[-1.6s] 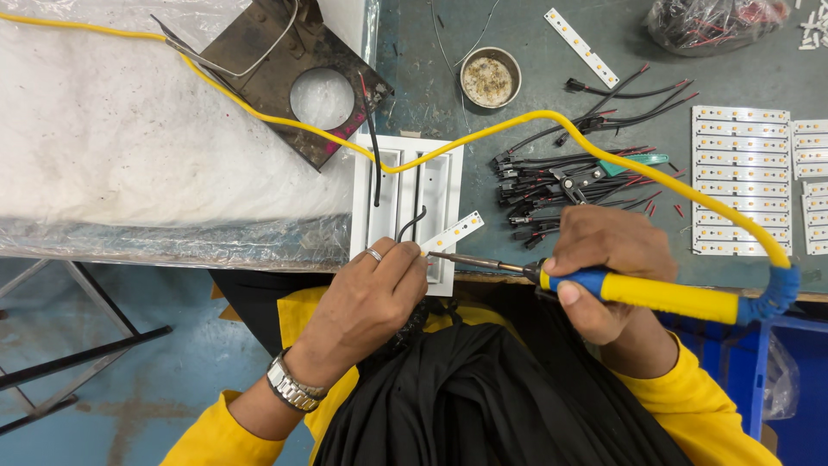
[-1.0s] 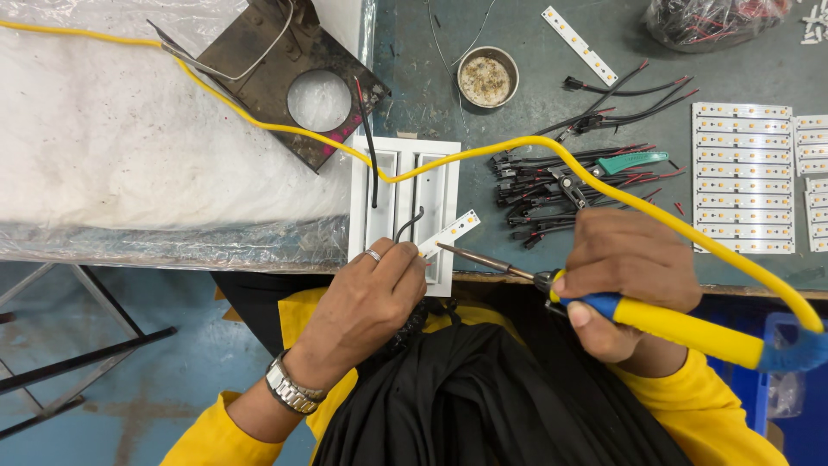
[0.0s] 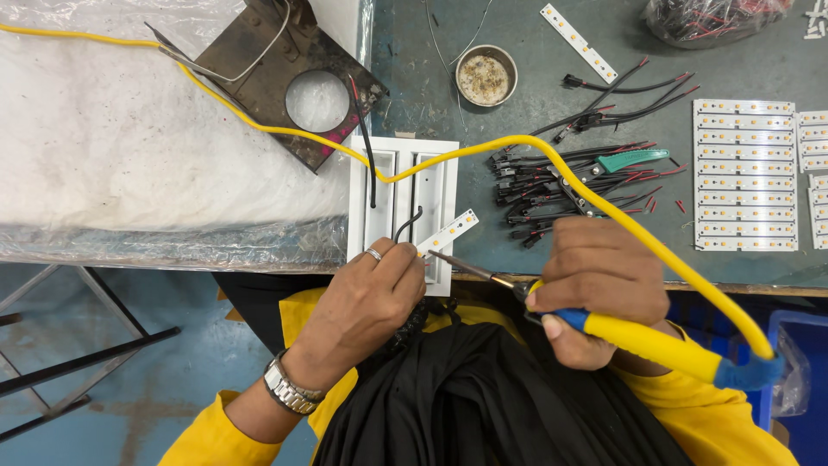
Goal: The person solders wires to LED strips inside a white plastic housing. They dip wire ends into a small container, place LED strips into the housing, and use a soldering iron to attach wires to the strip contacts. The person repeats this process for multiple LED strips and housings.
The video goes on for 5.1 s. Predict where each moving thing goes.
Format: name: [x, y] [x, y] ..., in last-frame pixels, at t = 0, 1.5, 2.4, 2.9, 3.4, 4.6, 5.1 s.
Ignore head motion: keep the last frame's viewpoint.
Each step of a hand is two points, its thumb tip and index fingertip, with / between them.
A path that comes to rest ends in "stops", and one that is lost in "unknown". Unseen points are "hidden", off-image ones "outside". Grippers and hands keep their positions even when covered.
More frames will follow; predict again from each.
yellow and blue soldering iron: [595, 325] [598, 313] [611, 310] [595, 308] [594, 315] [602, 310] [622, 301]
right hand: [544, 317]/[537, 295] [543, 307]/[540, 289] [553, 306]/[548, 286] [541, 302]/[535, 287] [544, 309]/[534, 290] [548, 306]/[540, 286] [565, 294]/[557, 276]

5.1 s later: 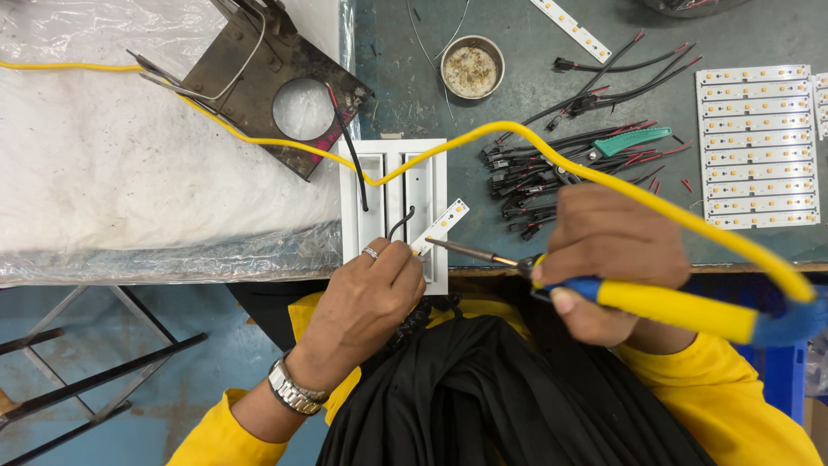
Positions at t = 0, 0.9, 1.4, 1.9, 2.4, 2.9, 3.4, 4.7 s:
yellow and blue soldering iron: [609, 293] outside outside outside outside hidden hidden hidden
white LED strip: [437, 228] [448, 215] [463, 174] [462, 168] [461, 200] [442, 247] [437, 256] [435, 261]
left hand: [416, 279]/[406, 279] [433, 261]/[427, 255] [454, 219]/[447, 218] [454, 203]/[446, 196] [443, 222]/[441, 208] [421, 268]/[419, 258] stops
right hand: [556, 287]/[548, 269] outside [485, 68]/[471, 13] [485, 198]/[469, 176] [468, 211]/[465, 155] [458, 249]/[452, 216] [455, 263]/[454, 234] [452, 266]/[450, 240]

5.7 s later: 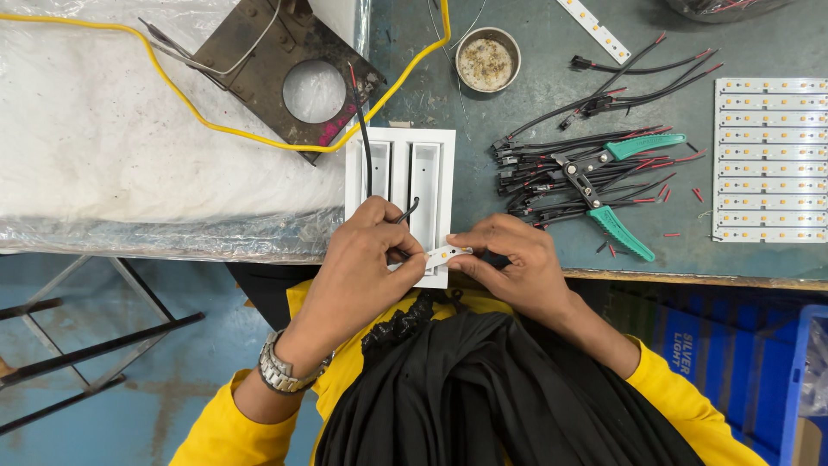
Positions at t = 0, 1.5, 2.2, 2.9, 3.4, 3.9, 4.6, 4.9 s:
yellow and blue soldering iron: hidden hidden hidden hidden hidden outside [598, 89] [589, 89]
right hand: [454, 264]/[453, 237] [449, 267]/[452, 241] [505, 171]/[506, 145] unknown

